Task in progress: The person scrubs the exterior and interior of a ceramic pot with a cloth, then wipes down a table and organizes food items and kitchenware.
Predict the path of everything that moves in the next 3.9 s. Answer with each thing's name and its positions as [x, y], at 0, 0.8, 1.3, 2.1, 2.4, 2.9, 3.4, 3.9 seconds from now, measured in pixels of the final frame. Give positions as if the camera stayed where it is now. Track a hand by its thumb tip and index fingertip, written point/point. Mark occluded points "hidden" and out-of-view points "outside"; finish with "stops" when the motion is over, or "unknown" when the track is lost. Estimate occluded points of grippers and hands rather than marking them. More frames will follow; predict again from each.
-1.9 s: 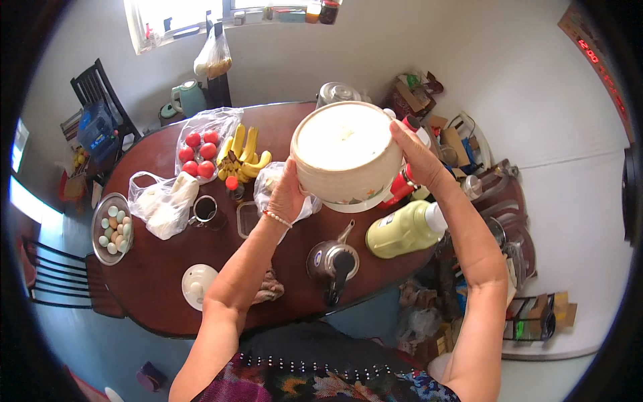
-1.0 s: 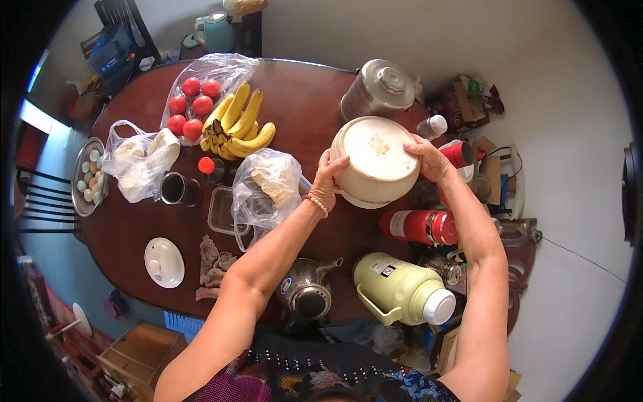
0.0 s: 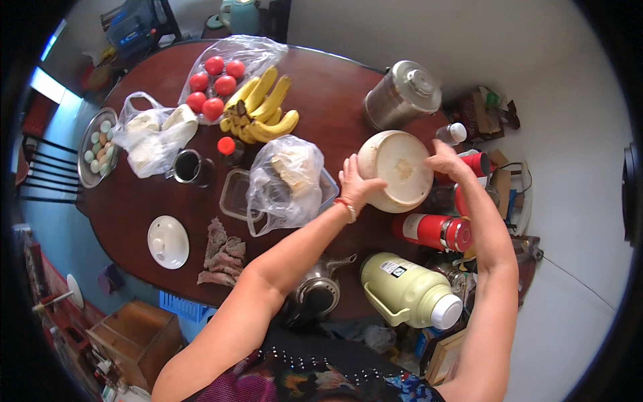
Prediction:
cream ceramic pot lid: [168, 242] [173, 239] [171, 243] [415, 167] [411, 163] [406, 167] stops
steel kettle with black handle: [316, 290] [316, 290] [316, 290] [316, 290] [316, 290] [316, 290] [317, 276] [342, 245]
left hand: [381, 183]/[357, 156] [168, 246]/[162, 243] [155, 246]/[159, 243] [179, 264]/[167, 254] [181, 266]/[166, 254] [182, 269]/[169, 252] [183, 266]/[177, 253] [218, 274]/[218, 242]
right hand: [425, 158]/[429, 144] [181, 260]/[177, 242] [168, 253]/[170, 237] [422, 158]/[434, 152] [413, 158]/[425, 150] [333, 228]/[348, 227] [297, 299]/[302, 301] [337, 274]/[346, 273]

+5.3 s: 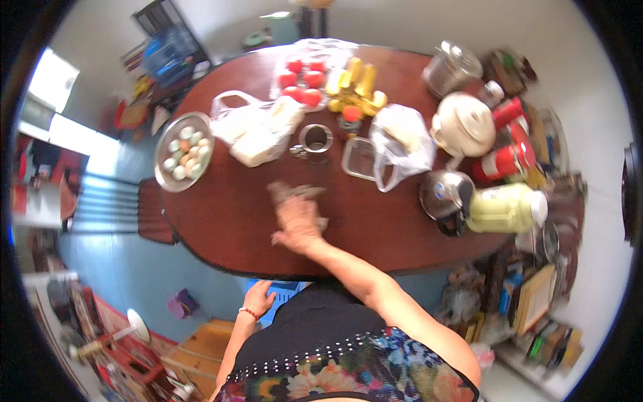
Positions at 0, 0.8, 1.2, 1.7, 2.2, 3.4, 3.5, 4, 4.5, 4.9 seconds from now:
brownish wiping cloth: [297, 204] [476, 244] [487, 245] [399, 200] [369, 230] [311, 150] [298, 169] [302, 163] [330, 199] [337, 239]
steel mug: [315, 143] [315, 143] [315, 143] [315, 143] [315, 143] [232, 228] [226, 227] [222, 198] [292, 167] [321, 168]
left hand: [274, 294]/[270, 283] [306, 272]/[306, 261] [318, 292]/[315, 281] [304, 304]/[299, 296] [282, 226]/[275, 210] [238, 246]/[236, 250] [233, 244]/[231, 247] [227, 219]/[225, 220] [286, 188]/[286, 190] [315, 192]/[307, 183]
right hand: [280, 232]/[288, 204] [455, 244]/[472, 235] [467, 244]/[481, 240] [376, 200]/[389, 180] [355, 243]/[366, 221] [298, 159]/[311, 139] [285, 183]/[298, 161] [298, 179]/[309, 156] [325, 222]/[333, 198] [325, 259]/[339, 237]

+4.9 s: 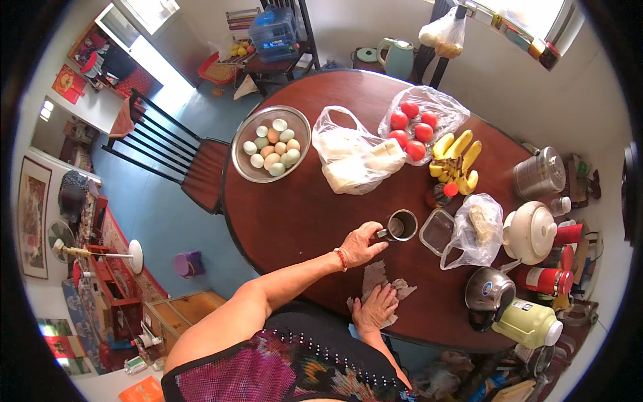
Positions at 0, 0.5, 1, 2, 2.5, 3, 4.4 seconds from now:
brownish wiping cloth: [381, 291] [341, 249] [317, 201] [371, 289] [376, 293] [374, 296] [369, 283]
steel bowl of eggs: [271, 144] [271, 144] [261, 151] [292, 177] [503, 157] [503, 160] [500, 142]
left hand: [383, 242]/[378, 230] [256, 172]/[263, 177] [243, 183]/[250, 167] [244, 199]/[262, 181] [467, 168]/[471, 163] [477, 168]/[477, 167] [271, 204]/[272, 191]
right hand: [356, 300]/[379, 287] [316, 255]/[337, 240] [295, 203]/[314, 191] [355, 299]/[368, 283] [362, 304]/[375, 290] [357, 308]/[371, 293] [346, 291]/[365, 275]

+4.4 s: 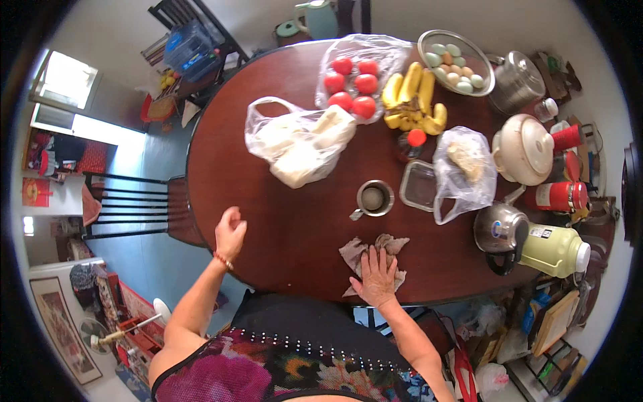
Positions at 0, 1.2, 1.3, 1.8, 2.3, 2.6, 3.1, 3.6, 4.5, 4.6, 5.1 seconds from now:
brownish wiping cloth: [373, 261] [301, 264] [339, 277] [264, 176] [288, 146] [291, 139] [320, 90] [265, 86] [245, 142] [266, 154] [243, 106]
left hand: [244, 223]/[239, 211] [194, 278]/[196, 279] [190, 262]/[193, 261] [191, 249]/[194, 247] [183, 159]/[185, 157] [185, 172]/[188, 172] [188, 126]/[190, 126] [193, 117]/[195, 118] [195, 112]/[197, 113] [196, 115]/[199, 116] [184, 133]/[187, 133]
right hand: [352, 278]/[365, 255] [288, 282]/[297, 263] [316, 283]/[337, 274] [241, 183]/[261, 165] [275, 144]/[301, 142] [280, 131]/[305, 135] [311, 77]/[336, 83] [247, 90]/[269, 80] [228, 139]/[250, 134] [253, 141]/[278, 147] [226, 105]/[249, 97]

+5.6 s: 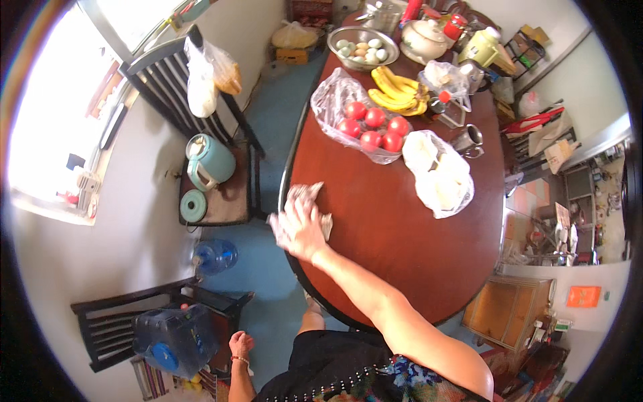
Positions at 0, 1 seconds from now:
brownish wiping cloth: [306, 211] [468, 250]
left hand: [244, 333]/[244, 330] [339, 326]/[331, 320]
right hand: [282, 229]/[284, 216] [461, 261]/[464, 245]

